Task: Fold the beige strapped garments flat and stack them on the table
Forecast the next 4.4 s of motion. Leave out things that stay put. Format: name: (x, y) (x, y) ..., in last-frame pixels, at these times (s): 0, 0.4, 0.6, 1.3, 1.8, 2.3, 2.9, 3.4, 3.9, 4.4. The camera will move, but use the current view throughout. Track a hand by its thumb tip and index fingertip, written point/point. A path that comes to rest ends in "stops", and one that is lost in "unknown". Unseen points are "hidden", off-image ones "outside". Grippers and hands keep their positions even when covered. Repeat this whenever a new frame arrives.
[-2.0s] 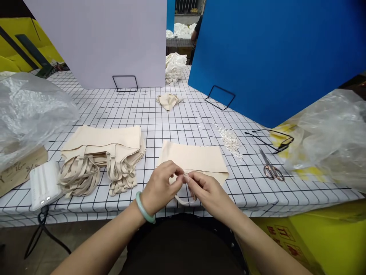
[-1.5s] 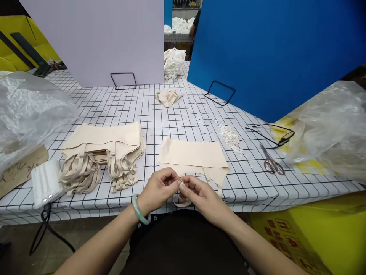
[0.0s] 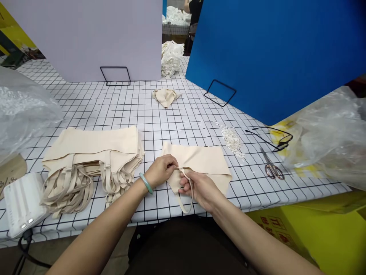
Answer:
beige strapped garment: (197, 164) (194, 164) (193, 164) (207, 164) (53, 145) (95, 157) (94, 148) stops
beige strapped garment: (166, 97) (166, 97) (166, 97) (166, 97) (166, 97) (166, 97) (166, 97) (164, 97) (190, 157) (176, 163)
left hand: (174, 166)/(179, 169) (160, 147)/(160, 147) (166, 150)/(160, 149) (166, 147)/(164, 150) unknown
right hand: (183, 171)/(181, 175) (223, 163)/(225, 163) (217, 154)/(223, 157) unknown

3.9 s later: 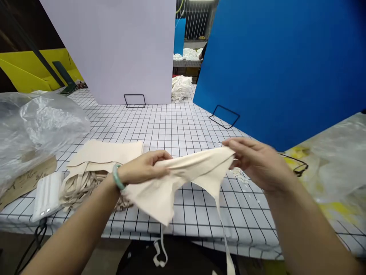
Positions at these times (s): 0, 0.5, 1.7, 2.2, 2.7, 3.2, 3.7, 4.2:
beige strapped garment: (186, 174) (176, 179) (186, 182) (195, 185) (188, 174) (181, 202) (189, 173) (189, 177)
left hand: (169, 170)/(171, 165) (156, 209)/(164, 206) (167, 163)/(169, 158) (177, 170)/(175, 160) (167, 150)/(168, 151) (159, 186)/(153, 187) (159, 175)/(156, 166) (158, 181)/(162, 175)
right hand: (228, 145)/(222, 146) (209, 174)/(201, 169) (211, 191)/(213, 193) (221, 178)/(220, 176) (239, 176)/(237, 175) (212, 195)/(213, 199) (223, 178)/(229, 173) (227, 190)/(220, 187)

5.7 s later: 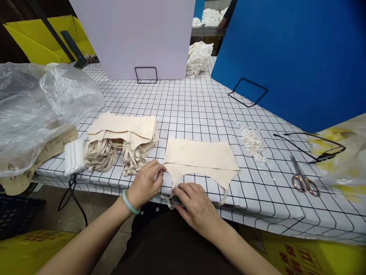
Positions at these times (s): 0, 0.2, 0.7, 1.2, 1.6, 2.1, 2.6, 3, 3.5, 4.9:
beige strapped garment: (200, 160) (201, 161) (200, 161) (194, 159) (194, 156) (198, 158) (199, 155) (199, 152) (199, 152) (201, 157)
left hand: (163, 174)/(169, 177) (164, 177)/(176, 178) (169, 182)/(178, 182) (177, 186)/(179, 187) (180, 179)/(182, 175) (185, 175)/(182, 180) (183, 160)/(187, 164) (184, 161)/(188, 163) (185, 157)/(186, 160) (184, 162)/(189, 149)
right hand: (179, 199)/(173, 193) (182, 197)/(172, 190) (170, 195)/(165, 192) (205, 153)/(197, 163) (196, 153)/(196, 154) (187, 175)/(186, 182) (189, 162)/(190, 167) (191, 157)/(193, 162) (190, 156)/(192, 161) (188, 200)/(187, 195)

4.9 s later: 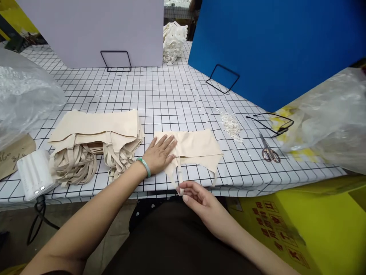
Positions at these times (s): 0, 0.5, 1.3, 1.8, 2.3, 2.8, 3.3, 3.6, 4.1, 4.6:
beige strapped garment: (190, 149) (187, 149) (192, 147) (191, 141) (184, 142) (181, 141) (180, 140) (180, 141) (191, 147) (187, 149)
left hand: (174, 156)/(176, 142) (214, 174)/(221, 174) (219, 184)/(226, 178) (220, 154)/(216, 156) (197, 152)/(201, 155) (199, 150)/(201, 152) (198, 149)/(200, 151) (197, 148)/(201, 151) (164, 136)/(167, 132) (156, 140)/(151, 140)
right hand: (185, 195)/(183, 189) (215, 192)/(208, 194) (252, 137)/(240, 137) (221, 154)/(215, 163) (210, 155)/(210, 160) (205, 148)/(205, 152) (205, 148)/(204, 152) (202, 151)/(203, 153) (234, 144)/(230, 148) (219, 134)/(216, 132)

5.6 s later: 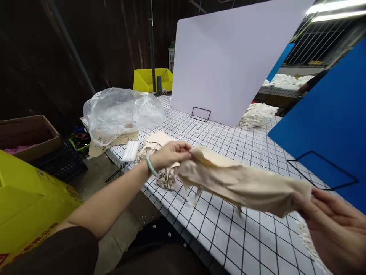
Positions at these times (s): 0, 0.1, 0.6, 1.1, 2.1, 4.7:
beige strapped garment: (243, 183) (227, 161) (166, 143) (169, 147) (171, 147) (178, 140)
stack of beige garments: (160, 162) (160, 162) (160, 162) (160, 162) (164, 159) (172, 151)
left hand: (193, 157)/(197, 157) (178, 133)/(179, 134) (158, 128)/(154, 128) (160, 133)/(158, 132) (161, 140)/(157, 138) (169, 135)/(163, 134)
right hand: (290, 193)/(300, 183) (277, 167)/(286, 161) (188, 144)/(193, 147) (192, 148)/(193, 152) (182, 149)/(191, 153) (184, 125)/(188, 124)

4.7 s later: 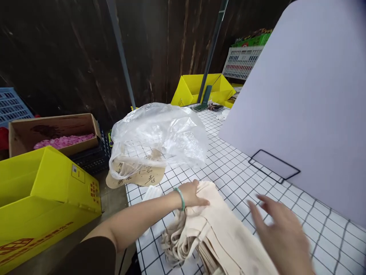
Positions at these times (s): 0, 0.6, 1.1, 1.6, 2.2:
beige strapped garment: (229, 233) (239, 255) stops
stack of beige garments: (212, 241) (215, 259) stops
large clear plastic bag: (159, 139) (167, 133) (225, 146) (235, 161) (207, 147)
left hand: (211, 205)/(200, 188) (162, 119)/(161, 105) (168, 99)/(175, 93) (182, 188)/(179, 181) (233, 110)/(229, 103)
right hand: (250, 207)/(255, 199) (210, 130)/(206, 144) (365, 114)/(329, 139) outside (199, 177)/(199, 161)

